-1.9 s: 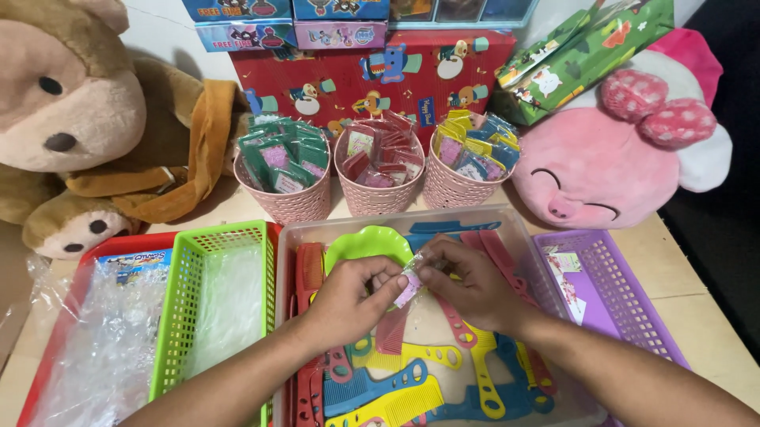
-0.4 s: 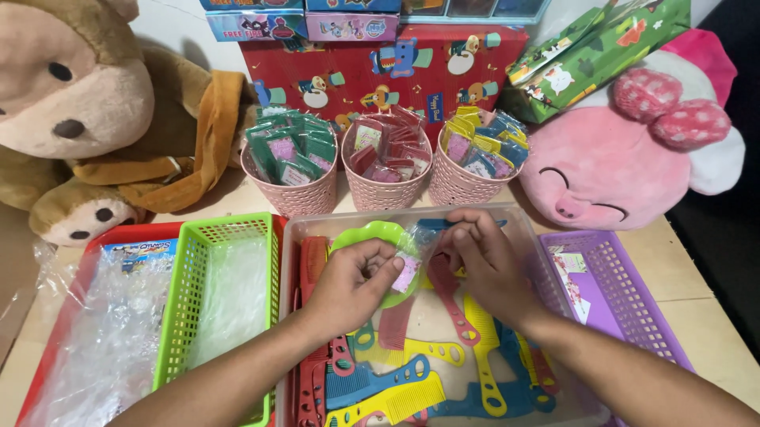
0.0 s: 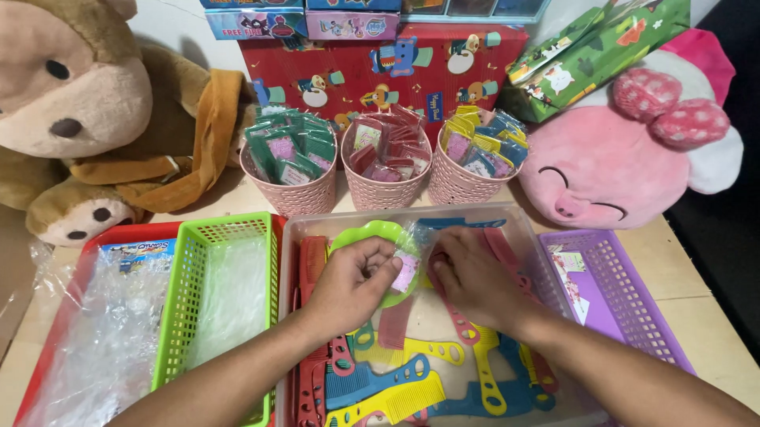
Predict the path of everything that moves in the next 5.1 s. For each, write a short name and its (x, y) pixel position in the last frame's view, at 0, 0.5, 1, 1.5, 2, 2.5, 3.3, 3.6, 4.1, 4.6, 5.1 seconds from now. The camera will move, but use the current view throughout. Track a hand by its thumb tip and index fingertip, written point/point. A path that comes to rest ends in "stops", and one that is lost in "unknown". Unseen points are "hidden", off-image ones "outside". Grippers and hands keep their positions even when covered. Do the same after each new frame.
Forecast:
clear plastic sleeve with pink label: (404, 273) (403, 271) (391, 257) (379, 252) (388, 255) (374, 247) (397, 267) stops
yellow comb: hidden hidden hidden hidden hidden hidden hidden (445, 262) (443, 257) (441, 252) (465, 209)
pink comb with holed handle: (451, 302) (456, 310) (451, 301) (456, 322) (459, 331) (459, 333) (467, 326) (469, 324) (470, 336) (467, 343) (467, 343)
pink comb with holed handle: (394, 324) (394, 324) (394, 324) (394, 324) (394, 324) (394, 324) (394, 324) (413, 303) (416, 292) (420, 300) (428, 288)
left hand: (398, 263)/(405, 265) (398, 260)/(404, 261) (372, 241)/(387, 244) (361, 232)/(375, 230) (374, 240)/(387, 241) (359, 227)/(367, 229) (387, 252)/(392, 252) (388, 253)/(394, 254) (387, 252)/(392, 252) (387, 252)/(393, 248) (390, 255)/(395, 254)
right hand: (434, 267)/(429, 256) (436, 277)/(429, 245) (444, 269)/(430, 239) (427, 279)/(409, 251) (416, 296)/(406, 270) (433, 268)/(412, 245) (437, 271)/(431, 256) (444, 275)/(452, 247) (442, 280)/(447, 255) (458, 279)/(454, 256) (471, 223)/(468, 213)

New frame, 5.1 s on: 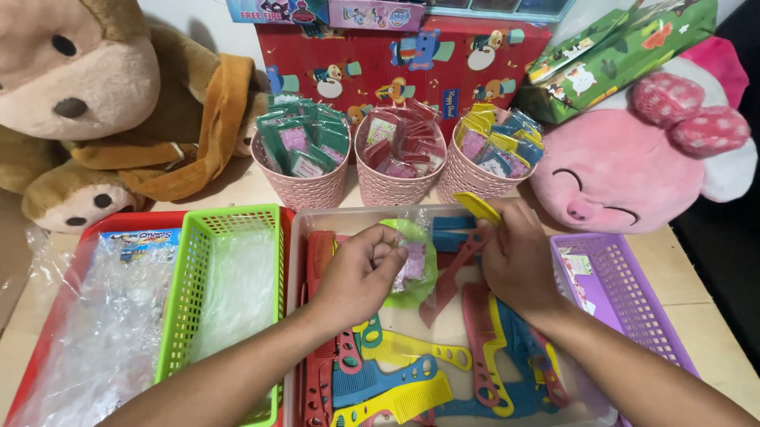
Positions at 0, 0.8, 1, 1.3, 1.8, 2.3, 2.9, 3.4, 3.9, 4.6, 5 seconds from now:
clear plastic sleeve with pink label: (411, 264) (413, 281) (406, 263) (407, 261) (412, 263) (409, 261) (412, 270) (408, 264) stops
yellow comb: (479, 209) (436, 260) (446, 229) (450, 229) (482, 229) (436, 241) (424, 249) (429, 247) (435, 247) (439, 253) (442, 256)
left hand: (402, 253)/(407, 252) (412, 270)/(418, 262) (401, 248)/(405, 241) (398, 244)/(402, 239) (409, 260)/(411, 250) (404, 255)/(400, 258) (403, 265)/(399, 265) (408, 256)/(410, 254) (407, 257)/(408, 251) (400, 257)/(401, 252) (404, 257)/(402, 256)
right hand: (485, 223)/(482, 213) (453, 259)/(438, 240) (446, 272)/(437, 261) (438, 264)/(437, 262) (460, 237)/(470, 246) (451, 259)/(445, 237) (439, 275)/(440, 245) (442, 272)/(450, 233) (464, 248)/(448, 244) (452, 255)/(445, 243) (453, 256)/(451, 252)

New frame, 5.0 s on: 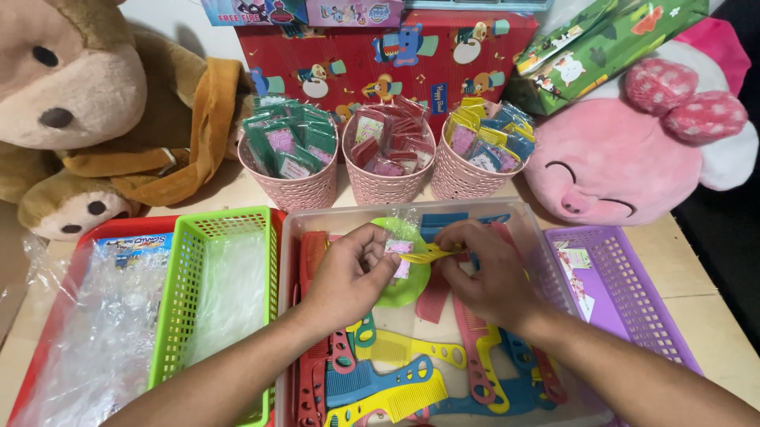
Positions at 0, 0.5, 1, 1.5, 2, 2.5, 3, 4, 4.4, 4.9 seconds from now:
yellow comb: (432, 254) (437, 253) (431, 242) (435, 247) (430, 235) (429, 232) (426, 235) (433, 237) stops
right hand: (444, 254)/(441, 249) (448, 254)/(448, 253) (451, 245)/(437, 234) (437, 256)/(432, 230) (431, 260)/(433, 219) (432, 257)/(431, 216) (434, 257)/(425, 218) (455, 242)/(436, 237) (457, 244)/(436, 237) (458, 248)/(438, 240)

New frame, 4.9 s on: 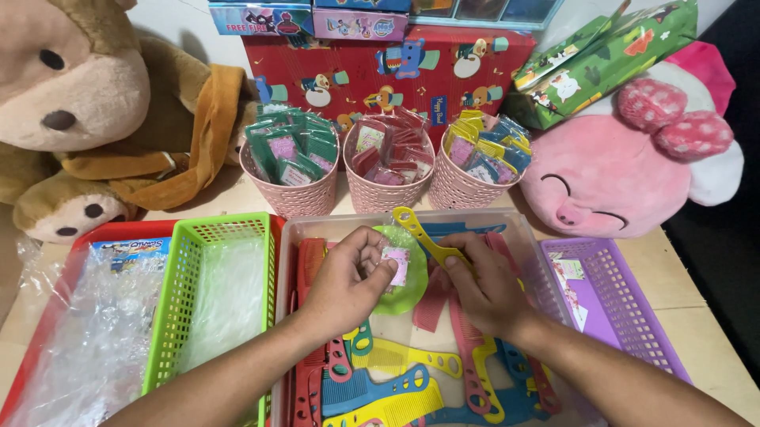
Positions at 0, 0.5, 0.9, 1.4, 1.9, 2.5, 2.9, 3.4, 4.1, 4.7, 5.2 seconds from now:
yellow comb: (431, 246) (430, 250) (431, 254) (431, 254) (430, 254) (431, 255) (431, 257) (429, 263) (428, 262) stops
right hand: (456, 258)/(437, 250) (452, 259)/(442, 258) (454, 260)/(443, 263) (460, 260)/(445, 262) (462, 253)/(439, 261) (464, 256)/(440, 266) stops

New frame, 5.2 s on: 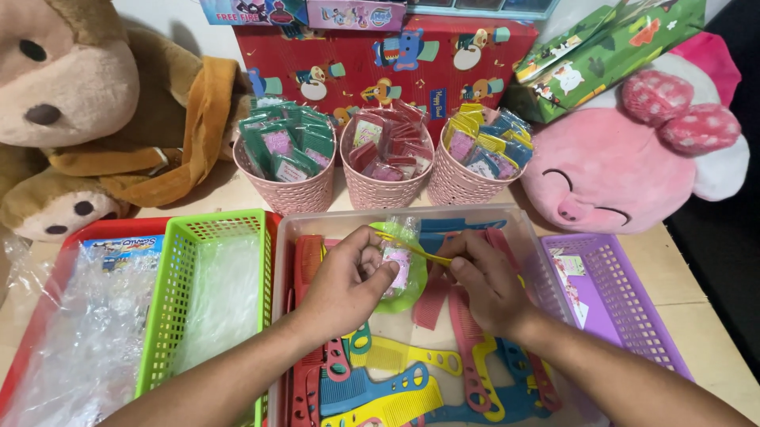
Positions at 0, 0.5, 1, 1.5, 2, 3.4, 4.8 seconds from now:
right hand: (458, 255)/(437, 265) (458, 259)/(437, 265) (457, 249)/(435, 260) (460, 247)/(436, 257) (457, 251)/(434, 262) (455, 253)/(434, 242) (453, 250)/(439, 240)

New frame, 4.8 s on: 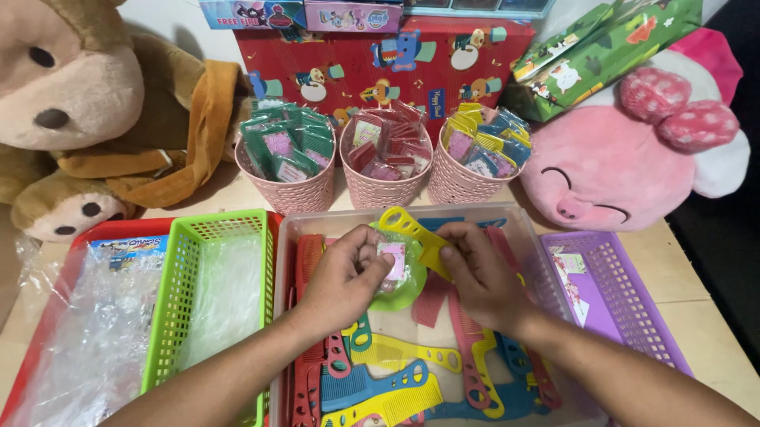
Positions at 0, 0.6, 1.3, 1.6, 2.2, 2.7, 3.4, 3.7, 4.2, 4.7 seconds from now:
yellow comb: (425, 238) (423, 243) (432, 237) (432, 243) (455, 228) (447, 234) (426, 242) (433, 239) (435, 236) (434, 229)
right hand: (451, 249)/(437, 239) (426, 280)/(438, 235) (443, 256)/(431, 244) (439, 255)/(438, 248) (451, 249)/(450, 242) (449, 264)/(451, 242) (445, 265)/(436, 253) (451, 260)/(436, 251) (467, 245)/(422, 257) (465, 246)/(434, 255)

